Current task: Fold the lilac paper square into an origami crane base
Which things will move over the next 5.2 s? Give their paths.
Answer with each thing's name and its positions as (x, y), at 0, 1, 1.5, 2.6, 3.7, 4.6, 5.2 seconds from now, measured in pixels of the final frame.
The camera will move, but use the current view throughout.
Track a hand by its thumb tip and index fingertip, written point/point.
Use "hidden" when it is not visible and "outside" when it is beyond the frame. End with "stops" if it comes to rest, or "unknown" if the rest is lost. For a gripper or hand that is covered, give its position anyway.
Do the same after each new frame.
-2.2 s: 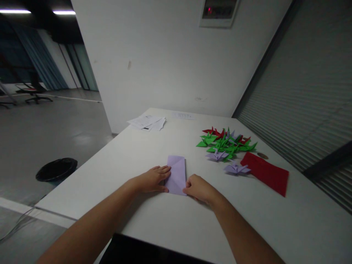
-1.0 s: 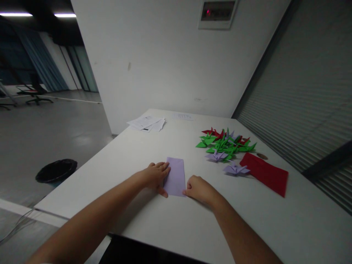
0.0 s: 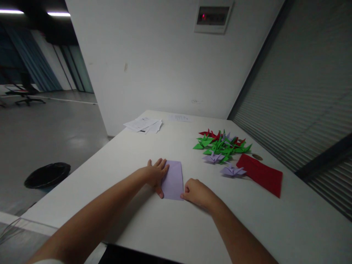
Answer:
lilac paper square: (173, 180) (173, 181) (175, 184) (177, 171) stops
left hand: (162, 198)/(172, 166) (164, 178)/(167, 172) (170, 163)/(171, 159) (167, 167)/(166, 164) (164, 164)/(161, 164) (163, 163)/(164, 162) (166, 168)/(165, 162)
right hand: (182, 198)/(186, 198) (183, 178)/(184, 172) (178, 190)/(174, 170) (188, 171)/(188, 169) (192, 169)/(194, 172) (197, 169)/(195, 167) (193, 173)/(193, 167)

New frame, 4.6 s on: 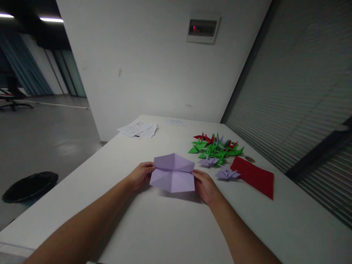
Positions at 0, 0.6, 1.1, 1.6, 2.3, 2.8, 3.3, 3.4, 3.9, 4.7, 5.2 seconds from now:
lilac paper square: (173, 173) (173, 175) (174, 176) (173, 176) (173, 183) (173, 186) (174, 190) (174, 191) (174, 195) (175, 197) (174, 176)
left hand: (158, 169)/(159, 167) (160, 174)/(160, 168) (161, 174)/(160, 171) (164, 180)/(161, 174) unknown
right hand: (192, 174)/(191, 171) (188, 178)/(189, 172) (185, 178)/(187, 175) (182, 183)/(184, 181) (177, 188)/(179, 184) (178, 188)/(176, 188) (176, 185)/(176, 187) (176, 185)/(176, 188) (175, 186)/(177, 190) (175, 189)/(177, 184) (184, 176)/(184, 173)

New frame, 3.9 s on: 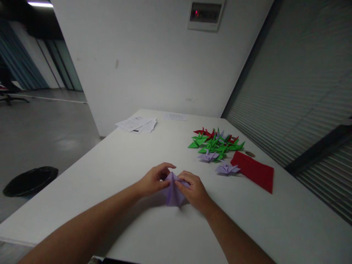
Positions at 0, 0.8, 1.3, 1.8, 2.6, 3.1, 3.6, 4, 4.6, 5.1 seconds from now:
lilac paper square: (173, 190) (174, 192) (173, 171) (174, 170) (175, 169) (175, 169) (176, 169) (176, 169) (175, 170) (168, 186)
left hand: (173, 183)/(175, 171) (173, 180)/(168, 178) (165, 165)/(159, 165) (166, 167)/(160, 167) (165, 165)/(160, 164) (166, 168)/(161, 165) (166, 169)/(162, 166) (165, 166)/(162, 167) (165, 167)/(161, 164) (168, 177)/(166, 165)
right hand: (175, 181)/(176, 186) (175, 184)/(176, 179) (183, 171)/(184, 169) (187, 168)/(190, 167) (187, 168)/(192, 168) (187, 168)/(190, 168) (187, 167)/(190, 169) (188, 167)/(190, 169) (188, 167)/(190, 167) (180, 176)/(181, 174)

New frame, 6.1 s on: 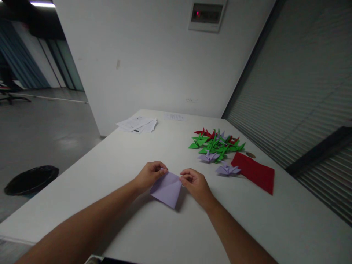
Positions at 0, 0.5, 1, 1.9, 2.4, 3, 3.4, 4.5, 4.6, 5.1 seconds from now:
lilac paper square: (168, 190) (168, 191) (170, 197) (171, 199) (170, 199) (167, 191) (164, 180) (174, 198) (175, 201) (175, 203)
left hand: (169, 170)/(166, 173) (170, 171)/(167, 174) (173, 177)/(170, 179) (172, 179)/(171, 179) (173, 179)/(170, 176) (170, 172)/(166, 171) (164, 163)/(159, 162) (173, 186)/(172, 181) (174, 187)/(173, 182) (177, 187)/(174, 185)
right hand: (179, 178)/(180, 176) (179, 178)/(180, 183) (177, 181)/(178, 186) (176, 183)/(177, 188) (176, 184)/(177, 189) (178, 180)/(179, 185) (178, 177)/(178, 179) (175, 183)/(178, 189) stops

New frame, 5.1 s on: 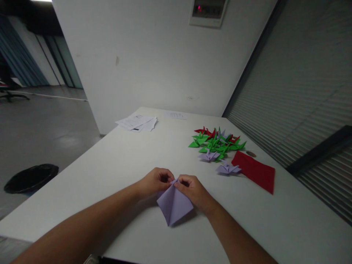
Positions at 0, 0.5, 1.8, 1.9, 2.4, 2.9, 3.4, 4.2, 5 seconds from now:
lilac paper square: (174, 203) (176, 200) (170, 186) (171, 188) (171, 191) (171, 194) (171, 195) (171, 197) (174, 193)
left hand: (176, 187)/(174, 185) (175, 184)/(179, 182) (170, 172)/(167, 172) (171, 173)/(166, 172) (171, 174)/(166, 171) (172, 175)/(167, 175) (173, 178)/(168, 177) (173, 180)/(171, 177) (174, 190)/(173, 177)
right hand: (174, 183)/(179, 190) (175, 180)/(182, 188) (181, 175)/(182, 178) (180, 175)/(182, 179) (180, 177)/(181, 181) (178, 178)/(179, 182) (175, 182)/(176, 186) stops

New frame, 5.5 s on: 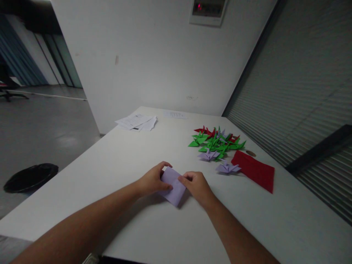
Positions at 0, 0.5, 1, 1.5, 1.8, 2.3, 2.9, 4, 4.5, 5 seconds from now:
lilac paper square: (173, 186) (173, 181) (174, 176) (176, 176) (175, 174) (173, 171) (171, 182) (175, 182) (173, 181) (172, 181)
left hand: (171, 188)/(171, 169) (172, 184)/(168, 166) (171, 180)/(167, 168) (172, 181)/(168, 171) (172, 177)/(167, 169) (171, 174)/(165, 168) (166, 173)/(162, 163) (174, 193)/(180, 186) (172, 190)/(178, 178) (165, 189)/(166, 172)
right hand: (178, 177)/(180, 184) (180, 174)/(183, 181) (182, 170)/(186, 179) (177, 178)/(174, 176) (178, 173)/(180, 181) (175, 181)/(180, 187) (179, 191)/(184, 196) (181, 182)/(178, 177) (173, 190)/(171, 175) (175, 198)/(177, 176)

